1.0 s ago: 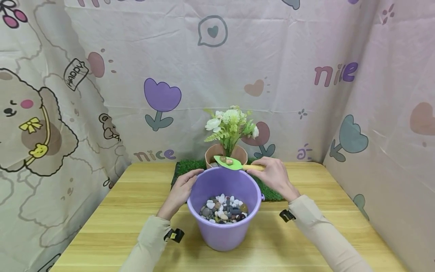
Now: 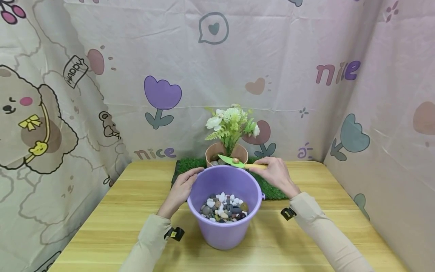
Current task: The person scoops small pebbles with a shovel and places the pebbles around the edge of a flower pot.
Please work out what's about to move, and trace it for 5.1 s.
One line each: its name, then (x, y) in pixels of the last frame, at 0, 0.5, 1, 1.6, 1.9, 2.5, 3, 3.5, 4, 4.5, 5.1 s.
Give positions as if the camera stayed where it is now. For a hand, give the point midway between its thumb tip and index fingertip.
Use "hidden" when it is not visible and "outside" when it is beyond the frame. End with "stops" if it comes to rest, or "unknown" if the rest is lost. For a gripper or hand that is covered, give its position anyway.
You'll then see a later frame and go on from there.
green toy shovel with orange handle: (240, 165) (241, 164) (241, 164) (242, 164) (242, 166) (244, 180) (242, 194) (243, 200) (242, 201) (240, 191) (239, 192)
amber-brown pebble: (244, 206) (244, 206) (244, 206) (244, 206) (244, 206) (244, 206) (244, 206) (239, 202) (233, 198) (228, 193) (230, 203)
right hand: (248, 168) (248, 167) (248, 168) (250, 169) (250, 171) (249, 181) (246, 191) (243, 192) (239, 192) (241, 188) (240, 192)

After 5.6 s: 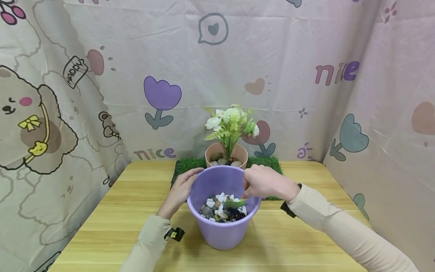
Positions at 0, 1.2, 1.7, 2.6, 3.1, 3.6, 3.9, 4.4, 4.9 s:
green toy shovel with orange handle: (239, 203) (231, 189) (230, 187) (230, 186) (229, 184) (229, 183) (230, 182) (236, 176) (241, 164)
amber-brown pebble: hidden (218, 186) (211, 184) (211, 180) (210, 178) (209, 177) (211, 177) (221, 172) (229, 160)
right hand: (241, 200) (235, 192) (235, 190) (237, 187) (238, 188) (239, 187) (240, 186) (246, 179) (249, 168)

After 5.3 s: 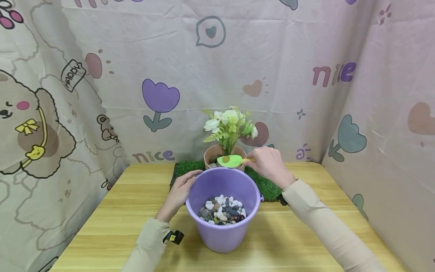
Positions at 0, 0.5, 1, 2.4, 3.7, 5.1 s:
green toy shovel with orange handle: (237, 161) (236, 158) (236, 159) (248, 166) (290, 182) hidden
amber-brown pebble: (226, 159) (213, 160) (213, 160) hidden hidden hidden
right hand: (240, 163) (239, 160) (243, 163) (257, 172) (300, 189) unknown

